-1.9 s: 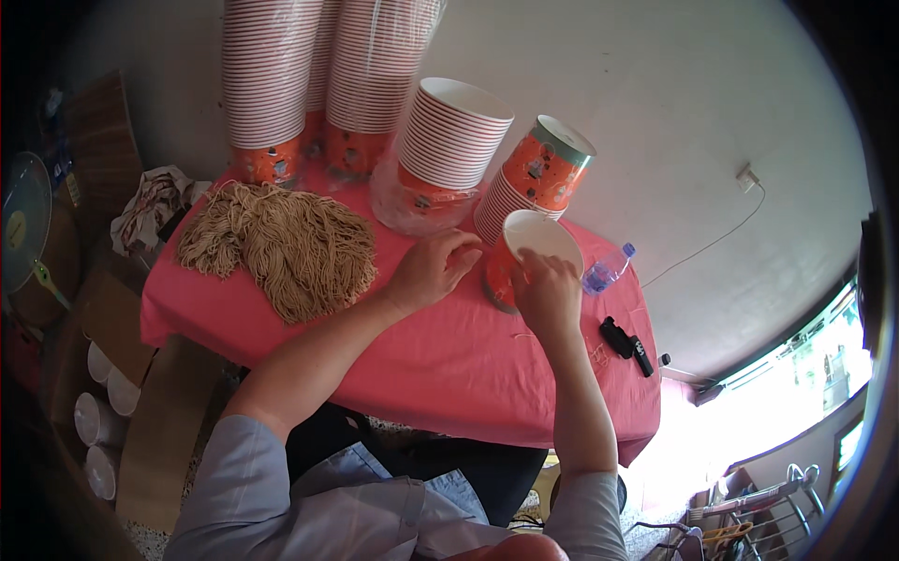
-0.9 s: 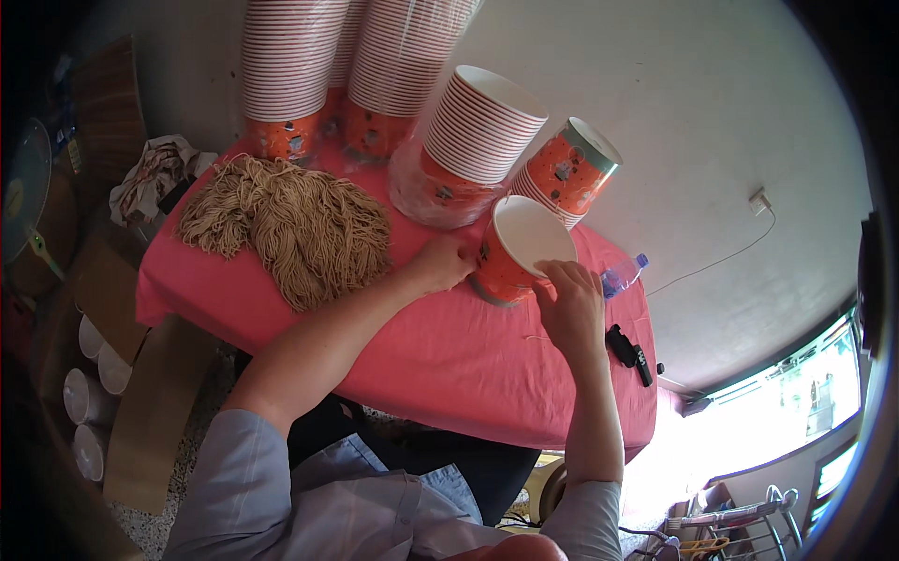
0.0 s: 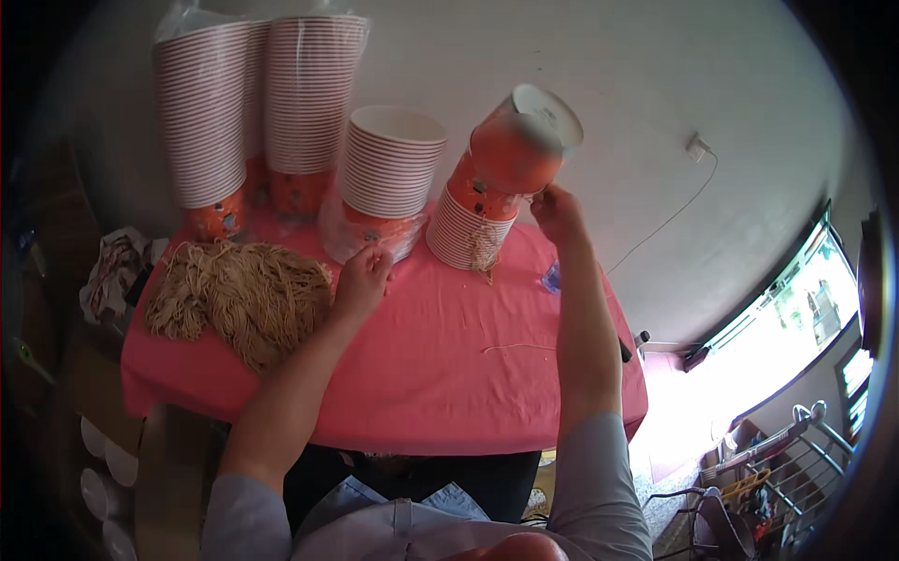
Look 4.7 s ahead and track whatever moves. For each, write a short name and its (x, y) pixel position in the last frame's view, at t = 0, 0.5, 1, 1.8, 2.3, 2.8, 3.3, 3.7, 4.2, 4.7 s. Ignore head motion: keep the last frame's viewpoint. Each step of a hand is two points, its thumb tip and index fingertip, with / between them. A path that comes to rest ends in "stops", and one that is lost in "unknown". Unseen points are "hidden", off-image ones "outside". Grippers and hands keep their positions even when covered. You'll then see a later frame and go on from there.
orange paper bucket: (524, 140) (495, 144) (491, 165) (489, 167) (483, 168) (484, 165) (482, 174) (472, 172) (480, 171) (480, 171)
left hand: (386, 255)/(385, 264) (392, 264)/(393, 271) (399, 268)/(397, 274) (407, 279)/(402, 281) (416, 294)/(412, 295) (417, 300)/(413, 299) (420, 300)/(416, 299) (417, 295)/(413, 294) (409, 279)/(407, 277) (375, 169)/(378, 138)
right hand: (540, 176)/(533, 177) (525, 178)/(518, 179) (516, 199)/(509, 204) (511, 212)/(507, 224) (513, 162)/(519, 156) (507, 140)/(513, 133) (502, 150)/(507, 144) (495, 149)/(487, 132) (411, 138)/(408, 135) (417, 148)/(415, 147)

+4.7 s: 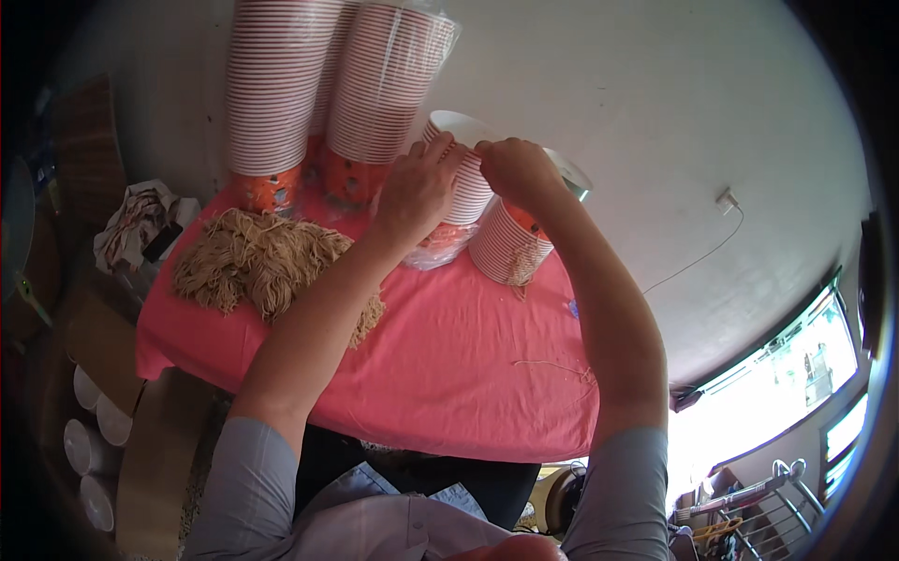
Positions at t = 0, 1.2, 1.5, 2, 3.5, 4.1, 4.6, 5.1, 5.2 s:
orange paper bucket: (462, 144) (484, 257) (462, 291) (462, 291) (462, 291) (462, 291) (462, 291) (462, 291) (455, 299)
piece of tan twine: hidden hidden hidden hidden (454, 287) (537, 287) (524, 297) (503, 336) (504, 336)
left hand: (453, 176)/(462, 147) (351, 197)/(350, 194) (350, 198)/(347, 200) (356, 205)/(350, 207) (423, 316)/(413, 330) (442, 342)/(432, 347) (446, 296)/(434, 292) (494, 289)/(465, 265) (503, 318)/(470, 285)
right hand: (493, 163)/(489, 161) (514, 313)/(510, 305) (500, 324)/(497, 306) (335, 320)/(330, 312) (499, 272)/(489, 268) (567, 258)/(558, 258) (579, 269)/(571, 269) (509, 275)/(503, 276) (508, 277)/(503, 277)

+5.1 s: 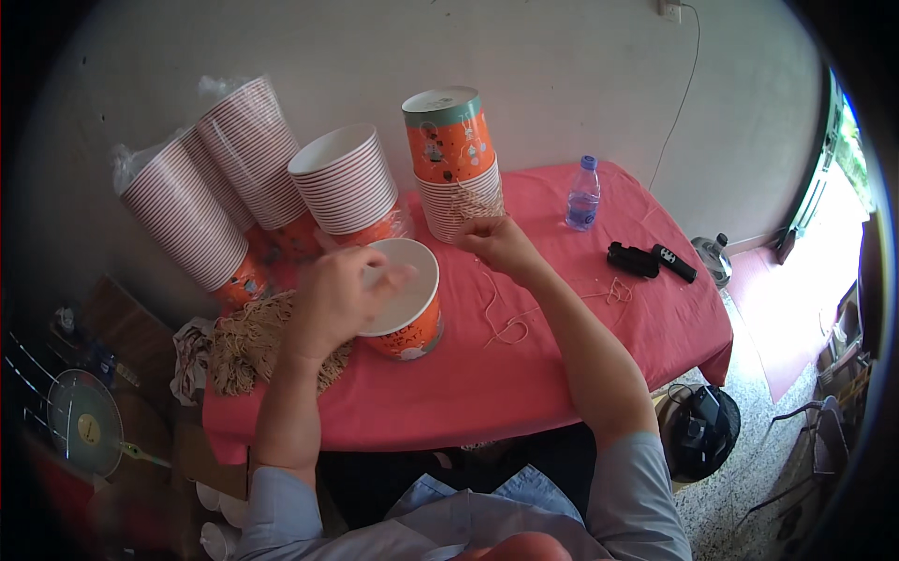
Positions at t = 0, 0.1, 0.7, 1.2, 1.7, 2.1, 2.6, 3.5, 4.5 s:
orange paper bucket: (399, 297) (400, 295) (392, 278) (398, 279) (389, 277) (391, 277) (367, 288) (369, 285) (402, 277)
piece of tan twine: (490, 299) (491, 298) (493, 324) (490, 323) (492, 332) (497, 332) (424, 271) (419, 267) (449, 244)
left hand: (404, 272)/(376, 264) (438, 293)/(399, 277) (377, 281)/(381, 248) (393, 292)/(401, 252) (404, 295)/(405, 248) (403, 266)/(409, 245) (416, 274)/(420, 274) (413, 270)/(412, 264) (358, 204)/(362, 215)
right hand: (458, 237)/(457, 240) (458, 239)/(457, 242) (419, 263)/(415, 261) (421, 260)/(420, 255) (426, 262)/(423, 254) (428, 263)/(425, 256) (430, 270)/(430, 265) (427, 267)/(420, 257) (475, 223)/(462, 215)

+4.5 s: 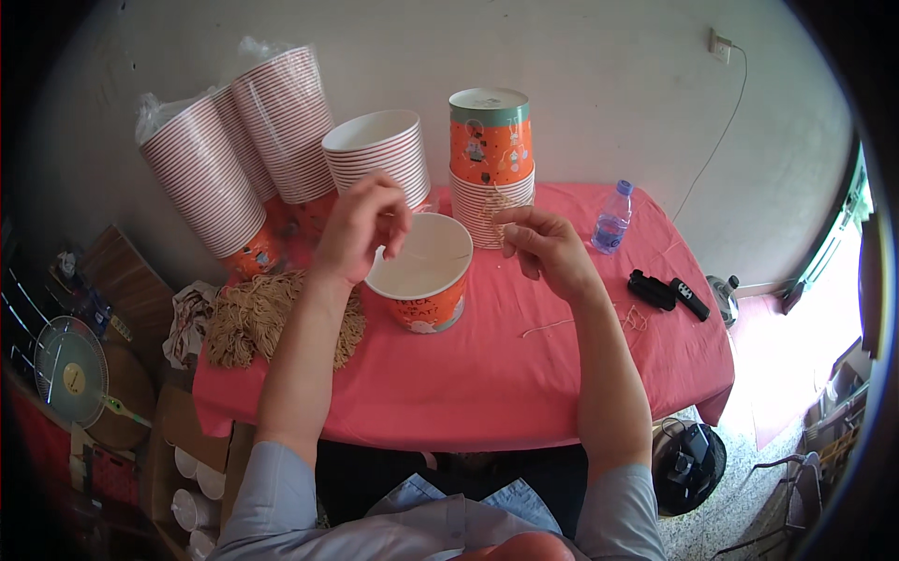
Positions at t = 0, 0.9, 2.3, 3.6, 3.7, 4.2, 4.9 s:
piece of tan twine: (480, 245) (489, 231) (501, 258) (486, 243) (488, 243) (488, 240) (497, 242)
left hand: (396, 189)/(399, 202) (490, 216)/(497, 194) (494, 269)/(489, 280) (480, 227)/(480, 246) (481, 227)/(480, 246) (480, 229)/(483, 245) (486, 236)/(490, 223)
right hand: (510, 229)/(497, 219) (495, 228)/(486, 229) (522, 211)/(511, 207) (493, 232)/(487, 227) (493, 231)/(488, 228) (497, 225)/(490, 227) (504, 219)/(497, 219)

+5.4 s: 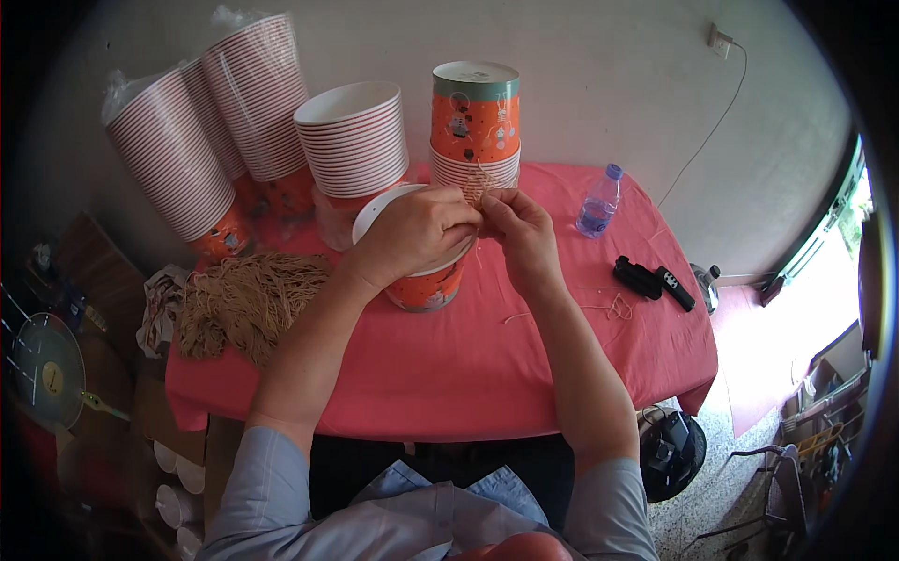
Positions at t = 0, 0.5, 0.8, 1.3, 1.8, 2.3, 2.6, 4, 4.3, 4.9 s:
left hand: (472, 229)/(476, 222) (470, 210)/(474, 214) (466, 207)/(467, 213) (462, 199)/(458, 208) (468, 204)/(470, 210) (461, 213)/(466, 206) (459, 215)/(464, 211) stops
right hand: (492, 197)/(482, 196) (487, 201)/(480, 205) (486, 203)/(479, 206) (470, 218)/(468, 217) (469, 218)/(472, 218) (470, 217)/(474, 216) (467, 219)/(472, 213) (488, 217)/(484, 212) (475, 225)/(472, 215) (485, 210)/(482, 213)

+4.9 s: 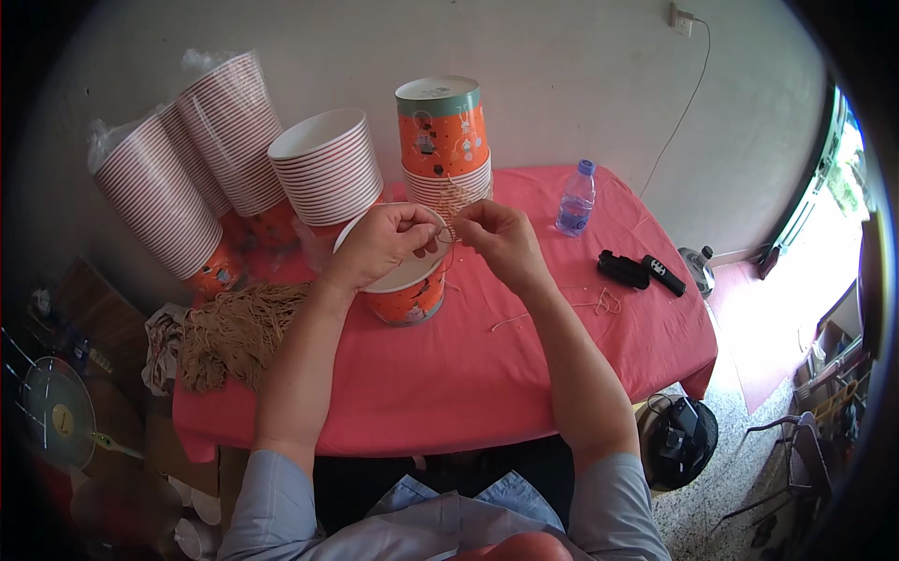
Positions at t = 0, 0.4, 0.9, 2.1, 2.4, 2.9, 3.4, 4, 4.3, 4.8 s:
piece of tan twine: (448, 237) (448, 238) (450, 236) (453, 238) (458, 235) (460, 243) (466, 246) (465, 248) (465, 248) (465, 238)
left hand: (433, 229)/(440, 232) (433, 228)/(439, 231) (434, 228)/(437, 233) (442, 228)/(446, 237) (444, 232)/(447, 243) (446, 230)/(451, 237) (457, 239)/(467, 227) (454, 248)/(459, 238) (450, 246)/(453, 241) (450, 242)/(454, 239)
right hand: (459, 222)/(457, 225) (462, 221)/(453, 220) (470, 229)/(462, 229) (484, 217)/(480, 227) (493, 215)/(491, 223) (491, 215)/(492, 224) (490, 221)/(493, 230) (493, 220)/(494, 228) (500, 216)/(501, 226) (523, 202)/(520, 212)

